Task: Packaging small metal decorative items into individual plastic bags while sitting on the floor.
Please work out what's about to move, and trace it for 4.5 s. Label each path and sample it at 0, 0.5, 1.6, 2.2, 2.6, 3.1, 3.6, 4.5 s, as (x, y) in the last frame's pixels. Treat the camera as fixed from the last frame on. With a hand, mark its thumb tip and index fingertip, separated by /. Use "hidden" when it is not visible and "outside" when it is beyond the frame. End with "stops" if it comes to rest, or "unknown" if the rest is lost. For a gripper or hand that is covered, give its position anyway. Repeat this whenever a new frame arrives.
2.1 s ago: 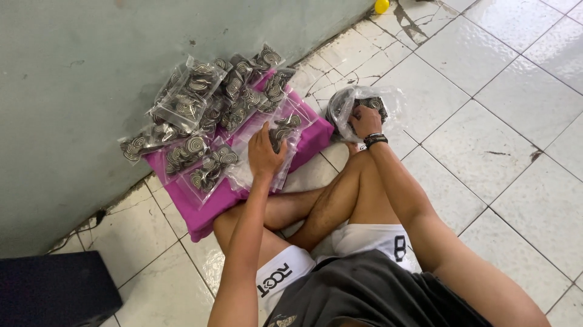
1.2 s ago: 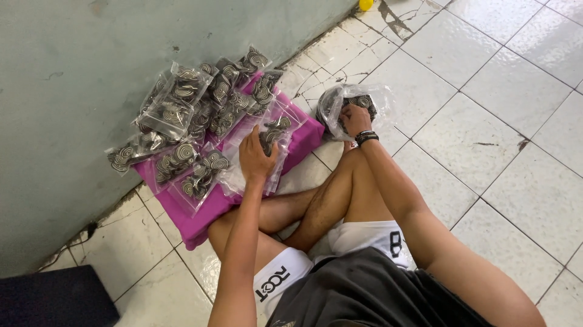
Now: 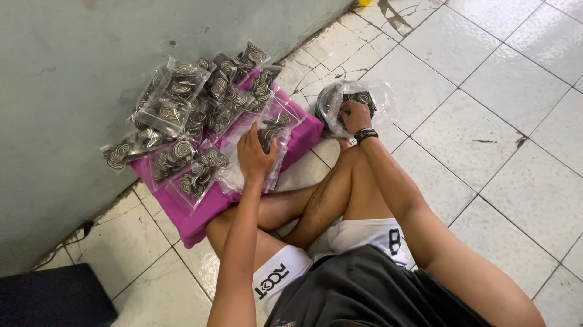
handful of dark spiral pieces: hidden hidden hidden (349, 110) (355, 107) (319, 99) (290, 102) (292, 99)
right hand: (339, 112)/(340, 106) (340, 119)/(345, 118) (341, 122)/(339, 123) (342, 108)/(342, 105) (343, 103)/(346, 101) (307, 98)/(308, 92) (274, 108)/(277, 100) (276, 115)/(286, 98)

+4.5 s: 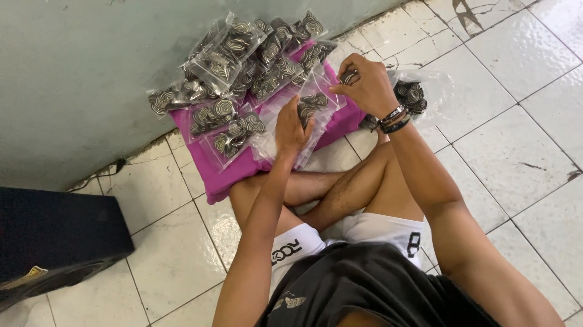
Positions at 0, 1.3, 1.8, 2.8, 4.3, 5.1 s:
handful of dark spiral pieces: hidden hidden hidden hidden (399, 106) (403, 92)
right hand: (328, 91)/(342, 74) (347, 73)/(345, 66) (393, 98)/(396, 98) (381, 121)/(383, 120) (394, 104)/(396, 102) (403, 92)/(409, 89)

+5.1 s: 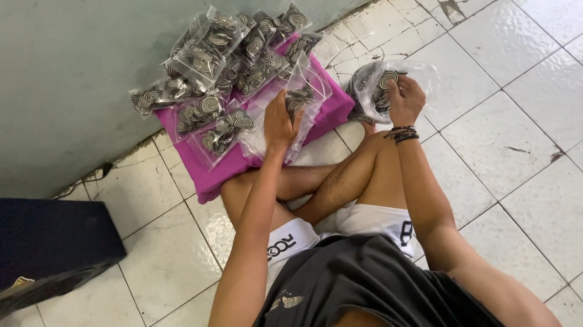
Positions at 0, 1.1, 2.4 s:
handful of dark spiral pieces: (390, 80) (335, 71) hidden
left hand: (303, 112)/(285, 91) (303, 110)/(286, 90) (314, 121)/(295, 93)
right hand: (390, 80)/(396, 77) (324, 64)/(320, 61) (316, 96)/(316, 92)

